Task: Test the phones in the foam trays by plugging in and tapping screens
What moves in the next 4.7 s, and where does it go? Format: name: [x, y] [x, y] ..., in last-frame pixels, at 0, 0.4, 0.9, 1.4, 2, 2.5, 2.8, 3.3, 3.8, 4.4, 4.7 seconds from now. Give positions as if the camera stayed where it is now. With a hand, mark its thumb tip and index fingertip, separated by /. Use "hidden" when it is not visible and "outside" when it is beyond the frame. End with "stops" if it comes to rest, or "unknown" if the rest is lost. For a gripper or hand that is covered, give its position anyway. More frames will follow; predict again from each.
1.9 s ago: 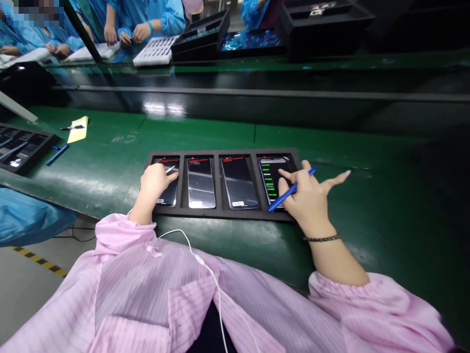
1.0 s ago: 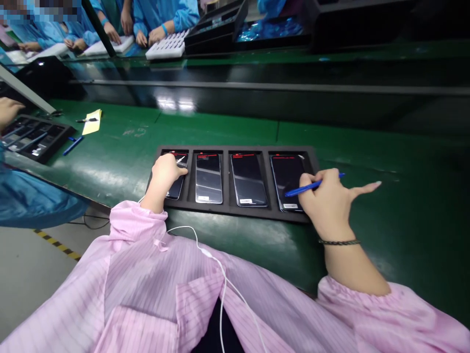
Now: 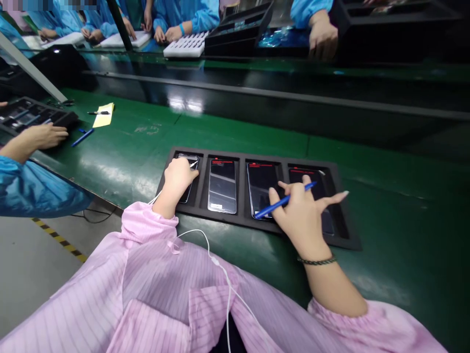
blue stylus pen: [285, 200] [273, 187] [270, 194] [265, 195] [271, 196] [336, 198] [335, 198] [335, 200] [335, 200] [347, 207] [345, 204]
white earphone cable: [195, 231] [199, 233] [211, 236] [212, 235] [211, 235] [210, 235] [210, 235] [210, 235] [207, 236] [192, 234] [191, 234]
left hand: [194, 172]/[186, 169] [213, 172]/[200, 172] [234, 179]/[222, 177] [230, 182]/[223, 180] [230, 180]/[223, 177] [230, 181]/[224, 176] [231, 178]/[225, 175] [231, 177]/[224, 173] [225, 167]/[217, 172] [169, 176]/[150, 184] [169, 170]/[154, 182]
right hand: [274, 193]/[281, 196] [263, 184]/[270, 185] [264, 188]/[268, 190] [263, 188]/[265, 190] [267, 188]/[270, 190] [322, 191]/[336, 198] [322, 189]/[336, 197] [321, 190]/[337, 197] [323, 191]/[340, 197] [314, 203]/[354, 197] [315, 194]/[349, 199]

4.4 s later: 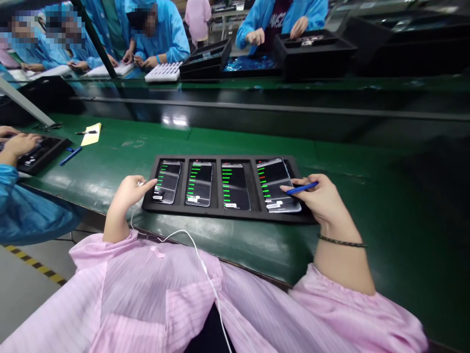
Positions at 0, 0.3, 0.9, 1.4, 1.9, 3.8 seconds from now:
left hand: [156, 180]/[138, 188] [155, 175]/[143, 187] [146, 165]/[137, 179] [149, 165]/[140, 180] [151, 170]/[144, 184] [160, 176]/[142, 182]
right hand: [277, 188]/[308, 180] [279, 182]/[306, 183] [281, 174]/[302, 178] [290, 180]/[305, 185] unknown

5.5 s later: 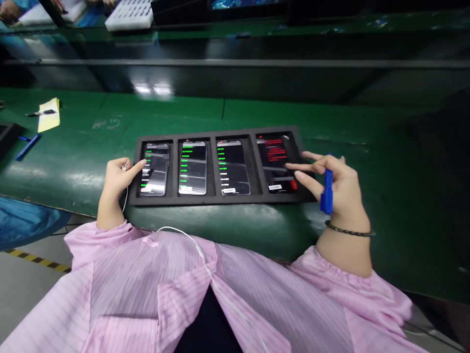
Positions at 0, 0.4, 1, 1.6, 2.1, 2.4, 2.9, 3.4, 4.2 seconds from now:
blue stylus pen: [328, 186] [307, 174] [208, 198] [205, 193] [206, 190] [248, 184] [264, 187] [289, 186] [302, 162]
left hand: [145, 163]/[123, 173] [144, 166]/[121, 172] [143, 163]/[126, 174] [138, 172]/[136, 173] [138, 184]/[144, 170] [141, 187]/[148, 176] [136, 184]/[139, 168] [138, 174]/[136, 167] [153, 171]/[143, 169]
right hand: [291, 172]/[320, 177] [277, 170]/[297, 172] [196, 193]/[198, 183] [190, 192]/[192, 179] [192, 191]/[196, 180] [226, 179]/[242, 179] [246, 179]/[253, 182] [281, 179]/[290, 183] [279, 164]/[305, 161]

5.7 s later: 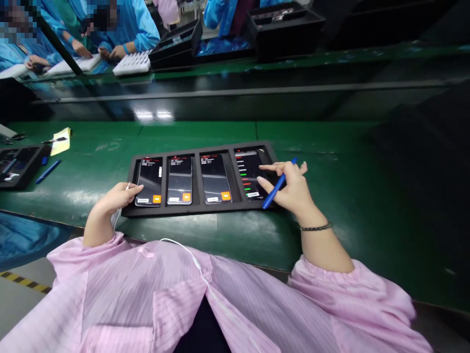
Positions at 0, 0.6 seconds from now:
left hand: [147, 188]/[130, 194] [131, 189]/[131, 196]
right hand: [258, 179]/[277, 177] [252, 183]/[263, 176]

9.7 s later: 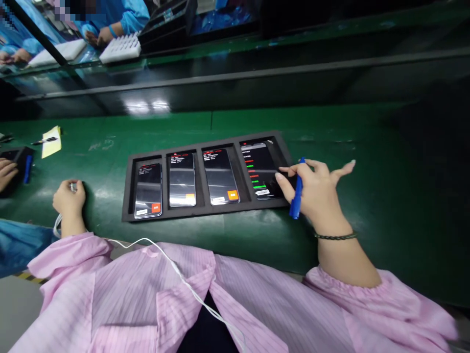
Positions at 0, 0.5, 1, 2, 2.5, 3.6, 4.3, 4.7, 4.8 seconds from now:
blue stylus pen: [298, 188] [298, 175] [291, 173] [241, 180] [228, 171] [249, 179] [176, 247] [187, 209] [177, 205]
white earphone cable: hidden [158, 235] [164, 238] [188, 235] [186, 234] [175, 246] [153, 256] [161, 259] [164, 257]
black smartphone: [221, 176] [221, 176] [221, 176] [219, 176] [218, 173] [228, 188] stops
right hand: [276, 175]/[283, 181] [268, 166]/[289, 168] [263, 164]/[284, 164] [238, 175]/[240, 176] [233, 178]/[230, 168] [235, 174]/[247, 179] [149, 227]/[160, 235] [166, 193]/[177, 202] [161, 194]/[169, 202]

